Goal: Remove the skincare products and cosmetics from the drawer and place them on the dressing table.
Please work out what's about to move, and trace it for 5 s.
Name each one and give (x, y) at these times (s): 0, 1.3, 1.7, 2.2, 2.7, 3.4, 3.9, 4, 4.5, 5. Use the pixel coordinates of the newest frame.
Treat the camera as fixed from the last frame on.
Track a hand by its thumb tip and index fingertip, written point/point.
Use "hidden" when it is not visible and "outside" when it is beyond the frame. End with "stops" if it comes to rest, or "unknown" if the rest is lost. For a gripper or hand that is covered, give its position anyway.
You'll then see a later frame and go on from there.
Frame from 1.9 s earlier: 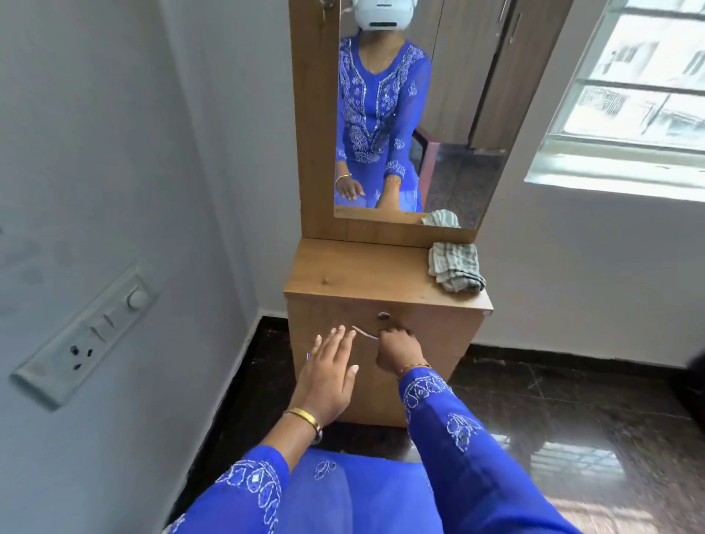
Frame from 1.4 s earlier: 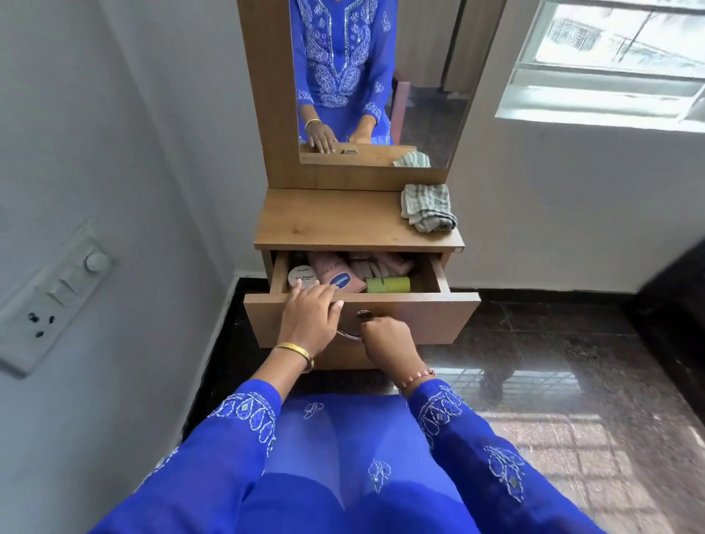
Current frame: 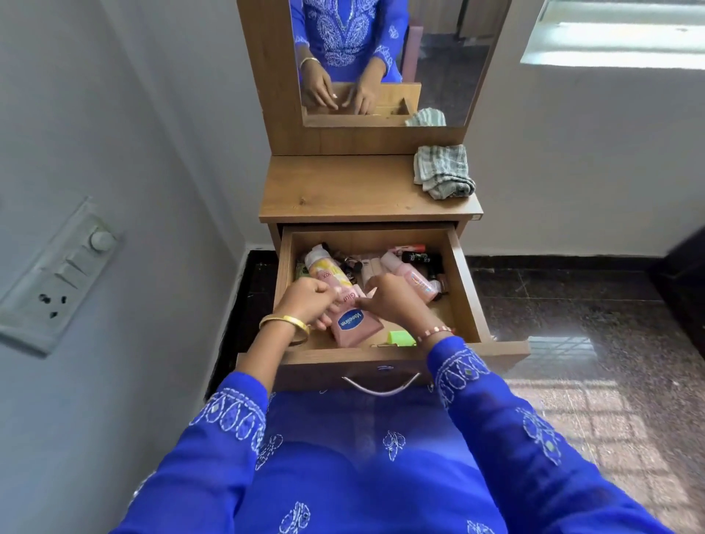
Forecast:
pink Vaseline lotion tube: (339, 299) (335, 282) (305, 214) (296, 201) (293, 193) (287, 177) (283, 184) stops
small pink bottle: (410, 277) (381, 272) (339, 195) (323, 166) (312, 164) stops
gold nail polish with black cap: hidden hidden (347, 317) (347, 317) (347, 317) (347, 317) (341, 328) (341, 327) (337, 311) (335, 288)
left hand: (337, 288)/(343, 302) (319, 265)/(312, 248) (282, 189)/(279, 180) (277, 170)/(276, 167) (267, 169)/(264, 167) (286, 182)/(291, 175) (308, 262)/(319, 258) (309, 265)/(321, 261) (307, 268)/(324, 267) (332, 271)/(335, 266)
right hand: (353, 300)/(366, 292) (382, 286)/(397, 270) (339, 212)/(351, 205) (318, 181)/(330, 177) (314, 182)/(324, 162) (356, 192)/(353, 187) (348, 305)/(341, 309) (344, 312)/(336, 312) (339, 307)/(338, 299) (334, 287)/(336, 281)

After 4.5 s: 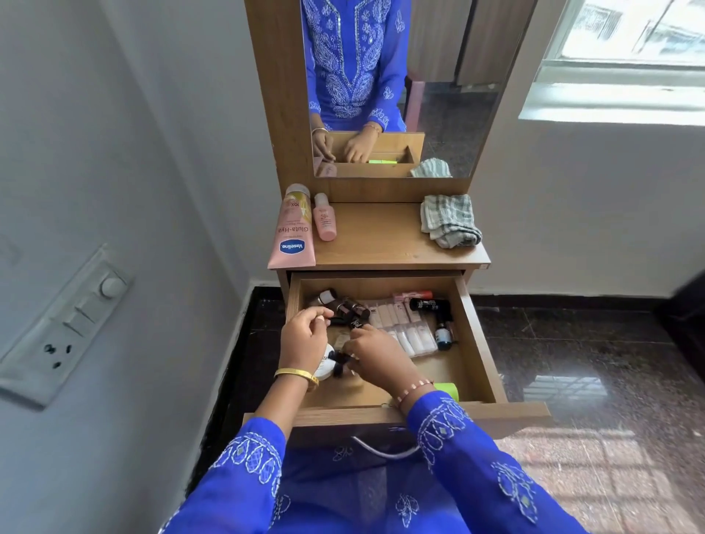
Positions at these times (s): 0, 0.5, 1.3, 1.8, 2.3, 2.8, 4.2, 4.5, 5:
gold nail polish with black cap: (345, 360) (343, 336) (329, 333) (335, 314) (346, 216) (344, 201) stops
beige nail polish with black cap: (338, 369) (338, 369) (356, 359) (358, 328) (376, 209) (366, 204) (367, 194) stops
dark nail polish with pale pink cap: (362, 335) (362, 335) (362, 335) (362, 335) (362, 335) (362, 335) (362, 335) (360, 332) (366, 320)
left hand: (316, 316)/(333, 315) (340, 320)/(343, 315) (321, 312)/(325, 305) (328, 297)/(333, 287) (346, 191)/(342, 184) (340, 178)/(341, 172) (324, 301)/(335, 293) (331, 316)/(341, 311) (345, 332)/(352, 314)
right hand: (347, 357)/(345, 348) (342, 337)/(345, 330) (357, 362)/(353, 351) (363, 320)/(361, 315) (380, 195)/(380, 193) (374, 185)/(367, 177) (372, 315)/(374, 318) (366, 336)/(370, 326) (365, 318)/(373, 320)

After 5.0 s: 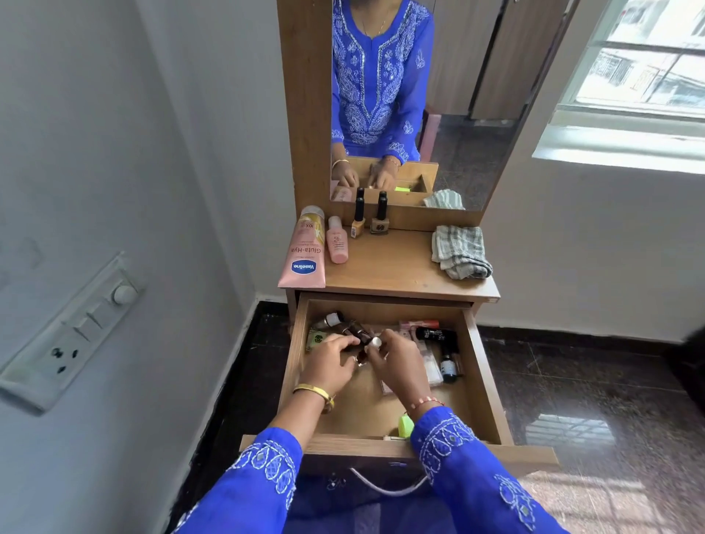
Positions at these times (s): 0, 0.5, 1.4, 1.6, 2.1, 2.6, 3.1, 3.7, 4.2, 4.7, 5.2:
dark nail polish with pale pink cap: (371, 346) (344, 337) (336, 345) (345, 340) (358, 237) (363, 227) stops
dark glitter nail polish: (351, 334) (364, 341) (360, 352) (368, 339) (385, 239) (380, 226) stops
dark brown cosmetic bottle: (362, 333) (362, 333) (362, 333) (362, 333) (362, 333) (362, 333) (362, 333) (362, 333) (353, 353) (356, 354) (361, 350)
left hand: (350, 356)/(357, 338) (349, 344)/(346, 331) (344, 350)/(344, 339) (354, 345)/(354, 333) (368, 244)/(361, 233) (364, 224)/(364, 220) (362, 225)/(362, 221) (347, 257)/(350, 247) (325, 334)/(336, 328) (331, 344)/(342, 335) (350, 358)/(356, 333)
right hand: (371, 344)/(378, 346) (372, 346)/(366, 342) (374, 356)/(369, 345) (371, 344)/(372, 336) (387, 233)/(396, 224) (381, 226)/(384, 215) (383, 232)/(381, 212) (390, 283)/(387, 278) (362, 358)/(353, 347) (358, 360)/(352, 355) (373, 347)/(365, 350)

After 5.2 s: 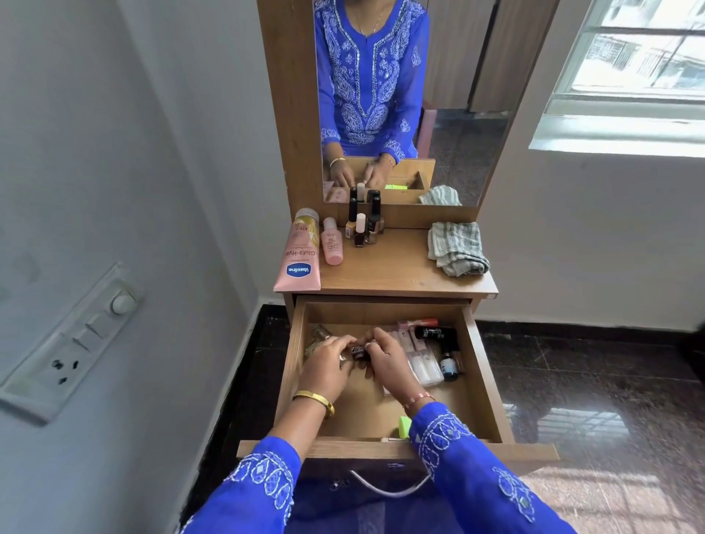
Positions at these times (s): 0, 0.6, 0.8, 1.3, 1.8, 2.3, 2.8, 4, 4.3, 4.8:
dark brown cosmetic bottle: (357, 351) (314, 320) (312, 320) (315, 322) (319, 324) (341, 264) (386, 230) (399, 223) stops
green nail polish with black cap: hidden (333, 361) (335, 363) (334, 363) (341, 363) (362, 285) (410, 223) stops
left hand: (349, 359)/(354, 334) (320, 328)/(316, 324) (319, 327)/(316, 327) (323, 328)/(316, 321) (327, 330)/(322, 325) (349, 271)/(340, 263) (393, 236)/(388, 228) (400, 234)/(401, 229) (403, 240)/(413, 233) (329, 318)/(341, 312)
right hand: (371, 348)/(362, 351) (349, 378)/(324, 360) (352, 373)/(345, 369) (344, 375)/(334, 368) (349, 357)/(347, 352) (370, 276)/(366, 265) (422, 214)/(413, 208) (422, 213)/(413, 198) (429, 222)/(422, 209) (378, 330)/(371, 332)

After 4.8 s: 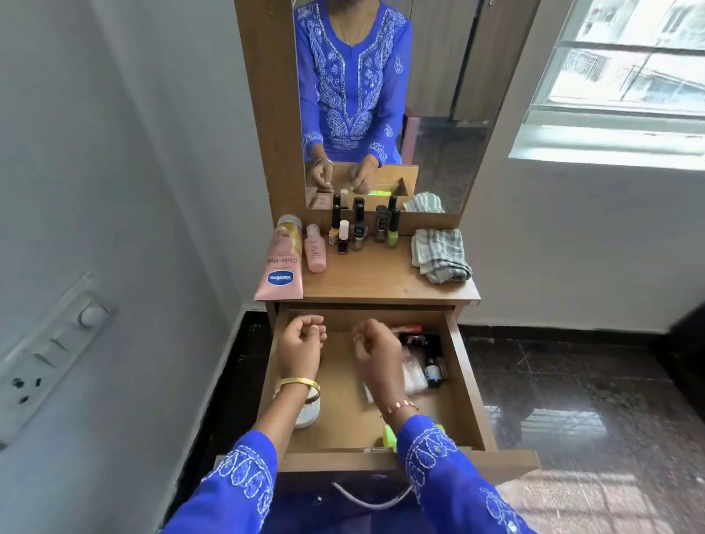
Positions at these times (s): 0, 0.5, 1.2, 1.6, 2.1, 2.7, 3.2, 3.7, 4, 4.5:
round white nail polish remover jar: (308, 411) (299, 406) (321, 355) (291, 338) (293, 340) (353, 268) (369, 254) stops
clear nail polish with dark cap: (311, 356) (311, 356) (312, 360) (313, 362) (327, 344) (388, 252) (387, 231) stops
left hand: (311, 327)/(323, 322) (281, 346)/(292, 337) (301, 341)/(302, 335) (279, 333)/(274, 325) (281, 335)/(278, 327) (345, 275)/(339, 266) (366, 255)/(358, 256) (361, 252)/(356, 254) (352, 254)/(351, 250) (345, 340)/(356, 337)
right hand: (361, 339)/(355, 341) (301, 411)/(314, 389) (326, 356)/(337, 348) (313, 356)/(319, 348) (318, 349)/(320, 343) (389, 249)/(394, 240) (392, 233)/(386, 223) (397, 229)/(389, 219) (405, 232)/(398, 229) (411, 342)/(404, 336)

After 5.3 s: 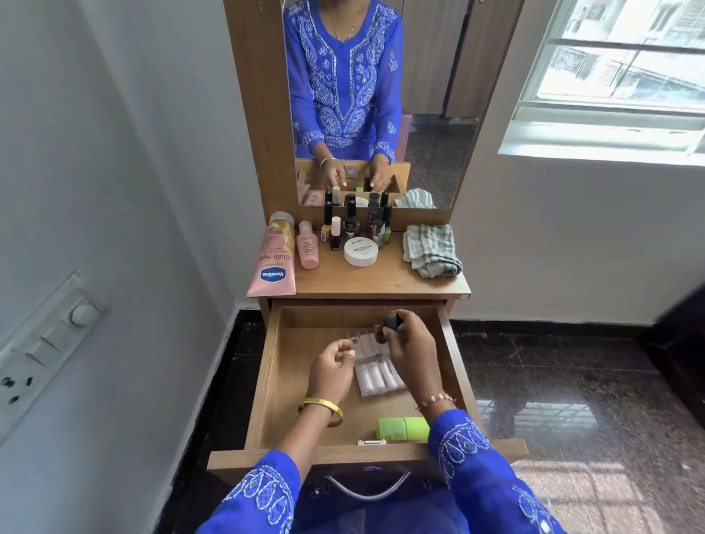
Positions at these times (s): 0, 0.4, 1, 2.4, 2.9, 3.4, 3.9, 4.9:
black cosmetic tube: (392, 323) (369, 345) (349, 341) (347, 305) (367, 250) (382, 250) (385, 234) (389, 233)
pink lip balm with orange cap: hidden hidden (398, 361) (386, 315) (400, 246) (397, 238) (398, 233) (400, 232)
left hand: (349, 351)/(353, 343) (351, 347)/(362, 342) (332, 340)/(347, 351) (352, 296)/(347, 294) (377, 242)/(368, 228) (391, 244)/(381, 224) (384, 234)/(385, 213) (379, 233)/(379, 220)
right hand: (390, 329)/(390, 317) (380, 337)/(377, 326) (423, 361)/(421, 352) (377, 323)/(381, 315) (397, 251)/(405, 238) (403, 242)/(402, 235) (407, 237)/(399, 230) (420, 230)/(418, 222)

